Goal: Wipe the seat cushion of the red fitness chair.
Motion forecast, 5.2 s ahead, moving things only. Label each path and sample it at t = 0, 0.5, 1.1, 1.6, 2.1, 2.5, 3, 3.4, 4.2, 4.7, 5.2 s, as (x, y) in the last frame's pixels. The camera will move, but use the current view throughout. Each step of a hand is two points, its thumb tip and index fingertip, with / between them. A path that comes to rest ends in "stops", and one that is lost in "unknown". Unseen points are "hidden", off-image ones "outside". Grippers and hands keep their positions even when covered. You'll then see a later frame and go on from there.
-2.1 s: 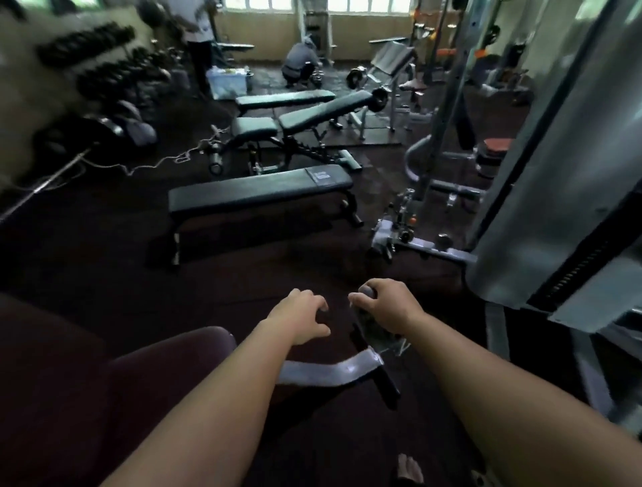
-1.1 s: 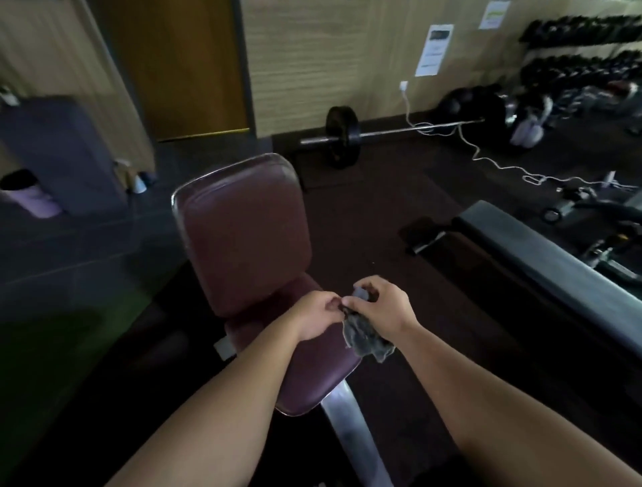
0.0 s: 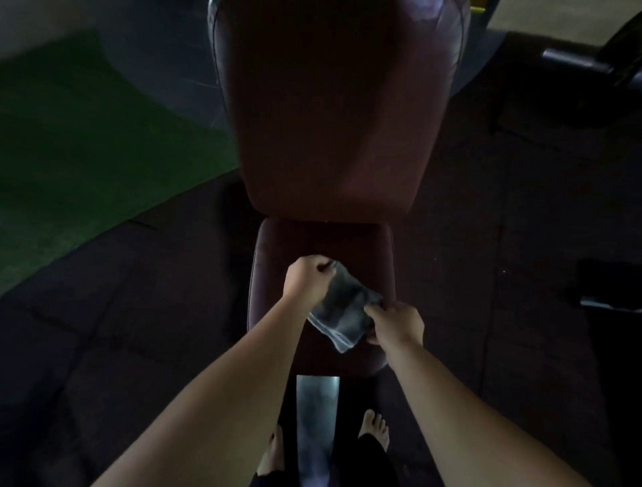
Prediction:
gray folded towel: (343, 306) (337, 300) (340, 275) (344, 267) (344, 264) (360, 245) (359, 245) (364, 252) (340, 319) (324, 254) (300, 243)
left hand: (334, 264)/(333, 262) (297, 271)/(294, 250) (298, 284)/(289, 258) (297, 285)/(289, 259) (300, 287)/(290, 260) (300, 285)/(289, 259) (300, 285)/(289, 258) (300, 286)/(289, 259) (300, 287)/(289, 259) (272, 290)/(260, 258) (260, 301)/(249, 268)
right hand: (368, 307)/(371, 314) (331, 296)/(336, 272) (316, 280)/(327, 248) (321, 270)/(332, 240) (322, 267)/(331, 238) (338, 240)/(351, 217) (337, 241)/(348, 218) (345, 254)/(354, 228) (321, 324)/(330, 290) (300, 256)/(312, 228) (278, 243)/(284, 217)

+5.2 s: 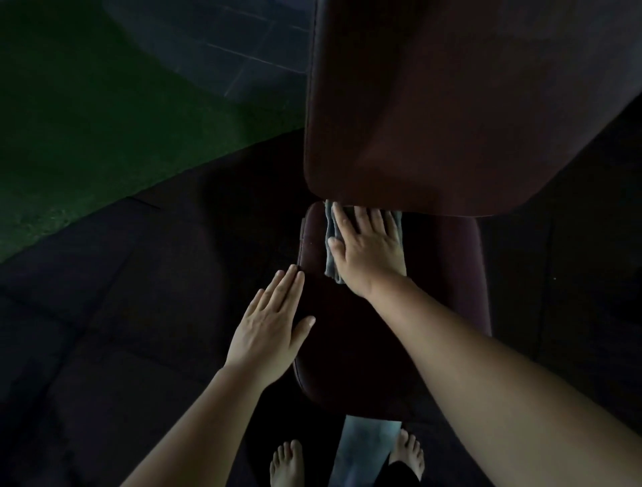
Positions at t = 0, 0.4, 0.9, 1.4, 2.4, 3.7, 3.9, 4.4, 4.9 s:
gray folded towel: (362, 239) (341, 236) (334, 237) (333, 262) (338, 298) (363, 335) (380, 316) (427, 318) (434, 259)
left hand: (312, 315)/(296, 270) (307, 326)/(292, 278) (307, 349)/(292, 301) (307, 383)/(290, 329) (312, 403)/(288, 346) (330, 412)/(298, 339) (335, 406)/(313, 336) stops
right hand: (333, 237)/(341, 203) (315, 235)/(317, 201) (309, 239)/(309, 206) (312, 276)/(306, 238) (310, 308)/(314, 264) (338, 347)/(335, 302) (348, 325)/(355, 281) (394, 323)/(407, 282) (404, 257)/(422, 223)

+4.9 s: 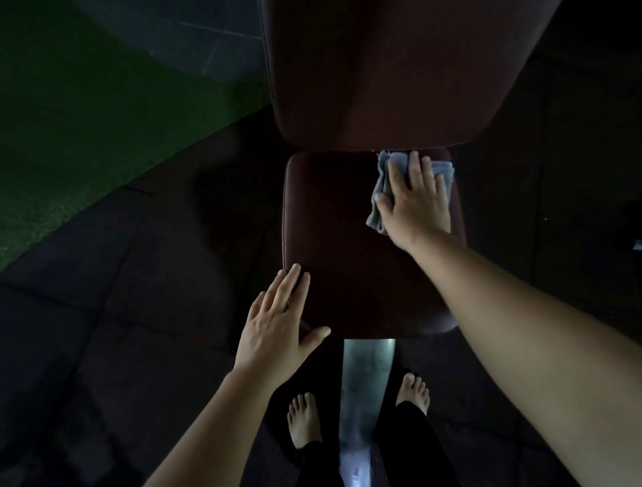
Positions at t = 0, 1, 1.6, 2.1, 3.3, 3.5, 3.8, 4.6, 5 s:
gray folded towel: (409, 192) (340, 186) (372, 201) (409, 256) (324, 247) (316, 275) (322, 272) (459, 224) outside
left hand: (328, 325)/(303, 269) (329, 324)/(303, 268) (328, 325)/(303, 269) (330, 324)/(303, 267) (324, 330)/(279, 275) (330, 333)/(282, 275) (330, 332)/(280, 275) (388, 287)/(374, 206) outside
right hand: (380, 193)/(396, 160) (306, 192)/(314, 157) (350, 217)/(350, 181) (389, 271)/(385, 228) (297, 264)/(297, 221) (300, 302)/(290, 256) (299, 307)/(298, 248) (466, 229)/(468, 216) outside

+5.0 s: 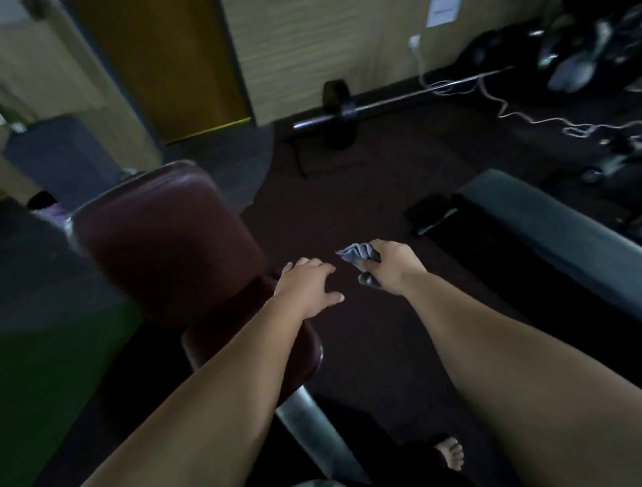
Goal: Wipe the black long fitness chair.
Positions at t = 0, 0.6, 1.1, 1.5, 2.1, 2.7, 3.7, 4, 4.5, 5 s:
gray folded towel: (362, 260) outside outside outside outside outside outside outside outside outside
left hand: (345, 293)/(335, 265) (604, 236)/(597, 211) outside outside outside outside outside stops
right hand: (362, 262)/(367, 260) outside outside outside outside outside outside outside outside outside

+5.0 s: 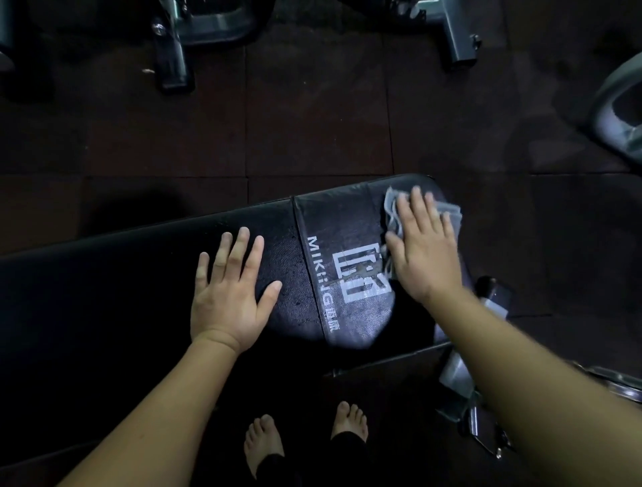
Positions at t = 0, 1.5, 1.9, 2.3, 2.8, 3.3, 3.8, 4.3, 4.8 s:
gray folded towel: (420, 231) (410, 281) (434, 303) (434, 301) (347, 228) (267, 231) (246, 237) (252, 236) (262, 241)
left hand: (273, 281)/(252, 239) (274, 282)/(253, 240) (276, 283)/(252, 240) (275, 282)/(253, 239) (263, 280)/(245, 237) (162, 300)/(141, 260) (147, 306)/(129, 265) stops
right hand: (393, 232)/(406, 198) (375, 276)/(398, 239) (398, 295)/(425, 263) (405, 294)/(426, 261) (314, 228)/(328, 190) (232, 231)/(244, 195) (212, 238)/(220, 199) (217, 239)/(226, 200) (228, 243)/(242, 203)

